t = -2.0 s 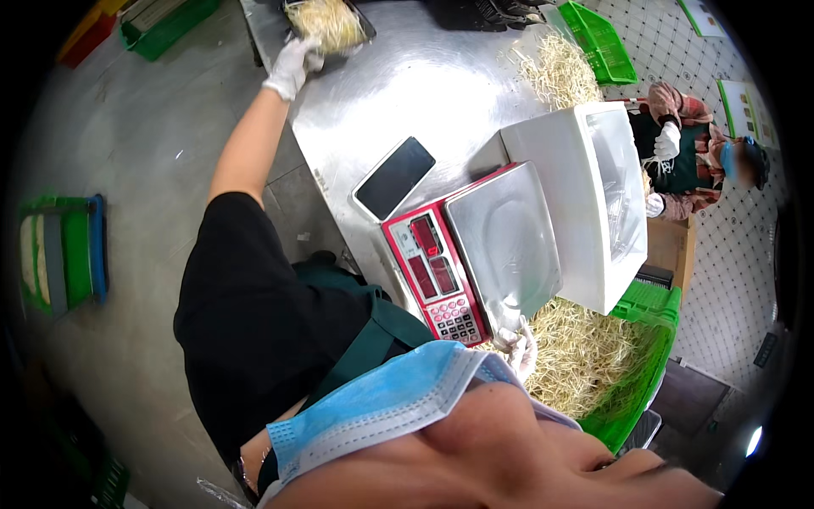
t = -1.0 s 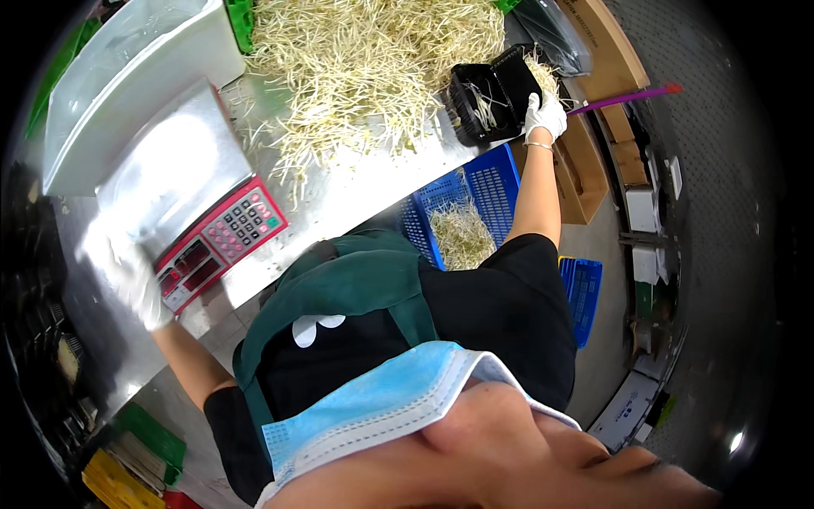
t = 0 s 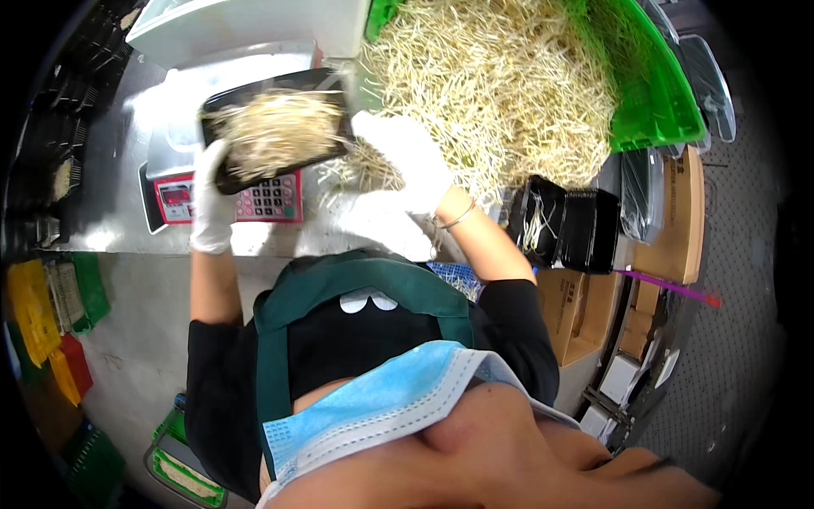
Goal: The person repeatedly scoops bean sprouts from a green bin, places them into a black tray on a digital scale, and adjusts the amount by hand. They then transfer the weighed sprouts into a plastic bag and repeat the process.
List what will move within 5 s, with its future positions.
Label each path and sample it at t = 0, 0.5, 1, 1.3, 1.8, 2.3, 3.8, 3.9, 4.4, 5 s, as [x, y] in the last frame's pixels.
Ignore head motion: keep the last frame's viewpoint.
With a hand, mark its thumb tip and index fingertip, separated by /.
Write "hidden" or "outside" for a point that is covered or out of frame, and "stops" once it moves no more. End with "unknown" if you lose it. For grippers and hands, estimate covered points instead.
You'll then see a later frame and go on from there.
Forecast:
black tray of bean sprouts: [277, 129] [233, 116] stops
bunch of bean sprouts: hidden [409, 58] [398, 64] [389, 62] [397, 66] [388, 69] [441, 87] [440, 93] [427, 152] [413, 132]
left hand: [221, 143]/[229, 122] [174, 195]/[177, 171] [320, 179]/[332, 169] [330, 188]/[341, 179] [332, 195]/[341, 187] [329, 198]/[339, 190] [488, 50]/[478, 57] [478, 57]/[477, 63] [409, 123]/[413, 122] [373, 139]/[413, 120]
right hand: [366, 194]/[360, 128] [397, 19]/[404, 3] [386, 20]/[389, 18] [380, 21]/[384, 16] [378, 44]/[391, 28] [364, 44]/[376, 40] [476, 64]/[475, 77] [472, 72]/[478, 78] [375, 191]/[416, 164] [428, 159]/[475, 100]

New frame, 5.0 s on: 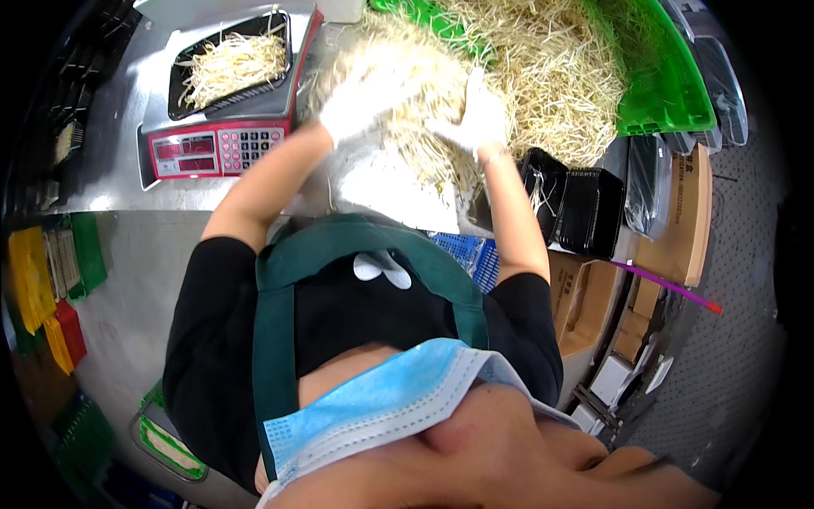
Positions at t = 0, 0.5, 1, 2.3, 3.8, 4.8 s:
black tray of bean sprouts: [232, 66] [232, 66] [232, 66] [232, 74] [222, 78] [247, 78]
bunch of bean sprouts: [413, 95] [425, 98] [468, 101] [239, 68] [222, 76] [261, 74]
left hand: [374, 102]/[415, 84] [399, 110]/[441, 65] [400, 108]/[444, 50] [250, 76]/[231, 24] [211, 105]/[203, 39] [260, 98]/[252, 35]
right hand: [427, 124]/[480, 71] [432, 120]/[471, 71] [490, 130]/[503, 97] [285, 84]/[274, 28] [306, 41]/outside [321, 70]/[314, 54]

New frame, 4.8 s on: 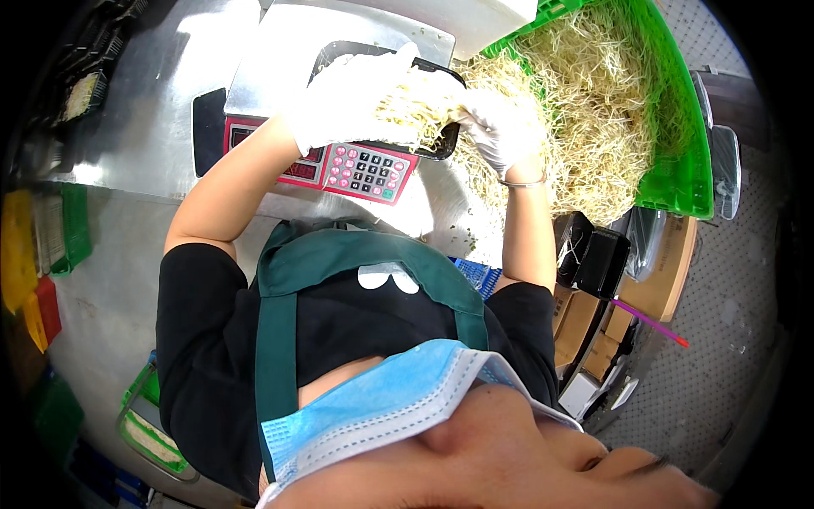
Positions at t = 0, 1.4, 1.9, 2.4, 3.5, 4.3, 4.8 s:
bunch of bean sprouts: [410, 104] [407, 111] [407, 107] [407, 107] [400, 103] [399, 101] [393, 102]
right hand: [457, 117]/[451, 97] [438, 131]/[446, 78] [458, 116]/[456, 98] [567, 241]/[588, 238] [429, 120]/[430, 69] [580, 181]/[580, 167] [477, 127]/[504, 88]

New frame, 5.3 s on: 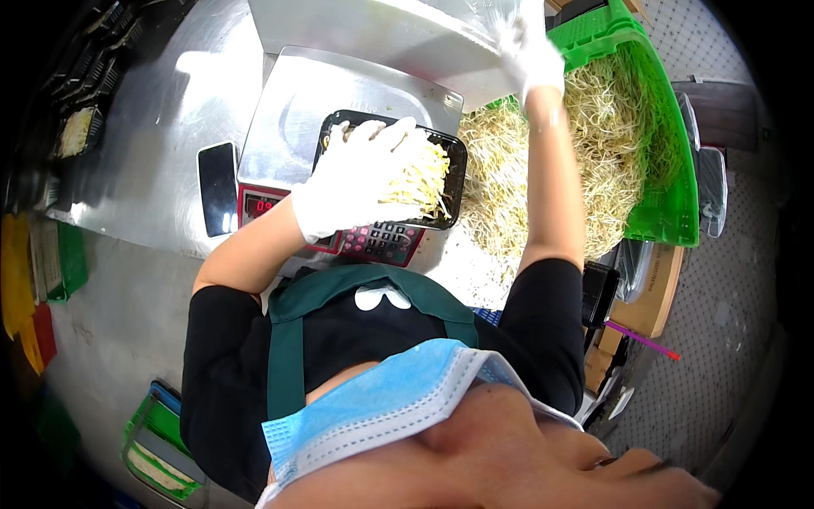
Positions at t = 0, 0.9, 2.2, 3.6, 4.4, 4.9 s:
black tray of bean sprouts: [393, 169] [378, 156] [378, 146] hidden hidden hidden
black tray of bean sprouts: [558, 293] [558, 293] hidden hidden [562, 276] [519, 260]
clear plastic lid: [499, 28] [378, 154] [378, 146] hidden hidden hidden
bunch of bean sprouts: [410, 174] [378, 156] [373, 146] hidden hidden hidden
left hand: [410, 208]/[419, 138] [340, 95]/[344, 90] [251, 180]/[236, 172] [82, 149]/[89, 149] [458, 261]/[476, 236] [415, 203]/[421, 184]
right hand: [479, 32]/[503, 21] [446, 121]/[446, 107] [393, 131]/[415, 85] [523, 222]/[536, 208] [549, 289]/[551, 294] [529, 259]/[560, 225]

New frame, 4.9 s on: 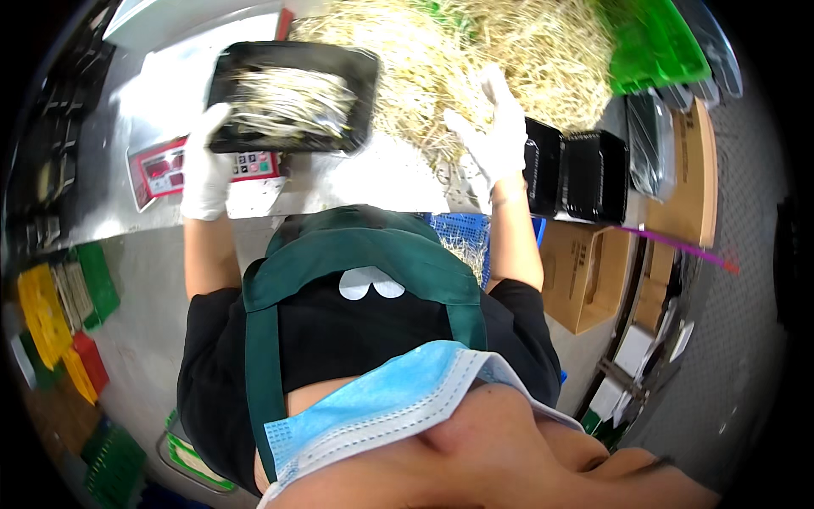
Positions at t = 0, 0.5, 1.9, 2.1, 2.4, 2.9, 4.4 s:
black tray of bean sprouts: [293, 97] [208, 102] [227, 78] [220, 84] [208, 83] [226, 84] [198, 97]
bunch of bean sprouts: [426, 83] [354, 54] [225, 76] [205, 89] [203, 78] [236, 77] [197, 96]
left hand: [225, 107]/[241, 90] [156, 139]/[165, 126] [215, 67]/[218, 58] [207, 91]/[194, 68] [250, 78]/[214, 22] [262, 106]/[242, 51] [169, 101]/[155, 67]
right hand: [430, 124]/[475, 72] [351, 52]/outside [274, 80]/[256, 27] [246, 96]/[226, 55] [255, 95]/[242, 42] [294, 64]/[282, 38] [301, 76]/[290, 15]

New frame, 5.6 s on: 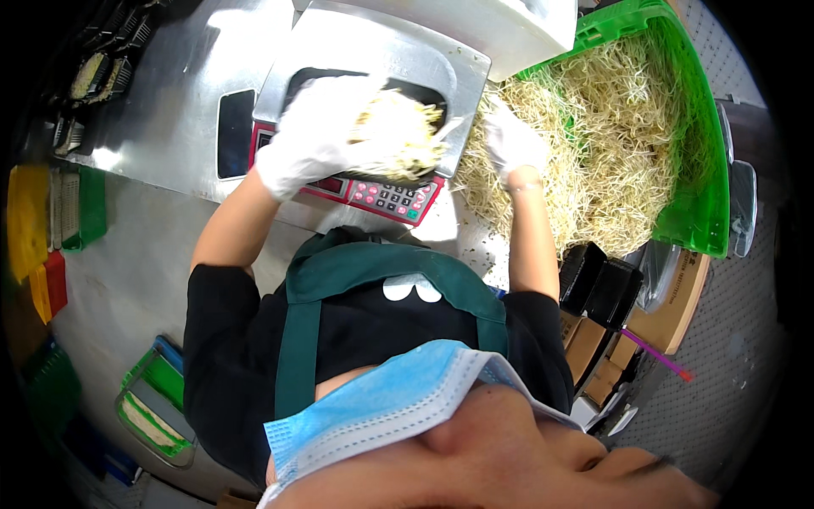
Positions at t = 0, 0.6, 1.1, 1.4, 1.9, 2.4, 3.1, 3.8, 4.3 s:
black tray of bean sprouts: [366, 126] [435, 119] [431, 126] [429, 120] [437, 118] [437, 117] [427, 114] [415, 112] [338, 117]
clear plastic lid: hidden hidden hidden hidden outside outside [427, 110] [415, 111] [340, 117]
bunch of bean sprouts: [388, 131] [456, 129] [431, 126] [447, 122] [457, 128] [456, 126] [427, 114] [415, 112] [338, 117]
left hand: [385, 144]/[383, 77] [453, 148]/[456, 72] [337, 103]/[325, 53] [449, 140]/[474, 79] [460, 159]/[461, 83] [459, 163]/[464, 76] [386, 53]/[388, 49] [370, 116]/[369, 128] [281, 131]/[301, 129]
right hand: [475, 114]/[476, 90] [568, 182]/[573, 164] [607, 261]/[616, 252] [455, 113]/[480, 72] outside outside [494, 89]/[485, 82] [458, 95]/[484, 59] [434, 161]/[423, 143]

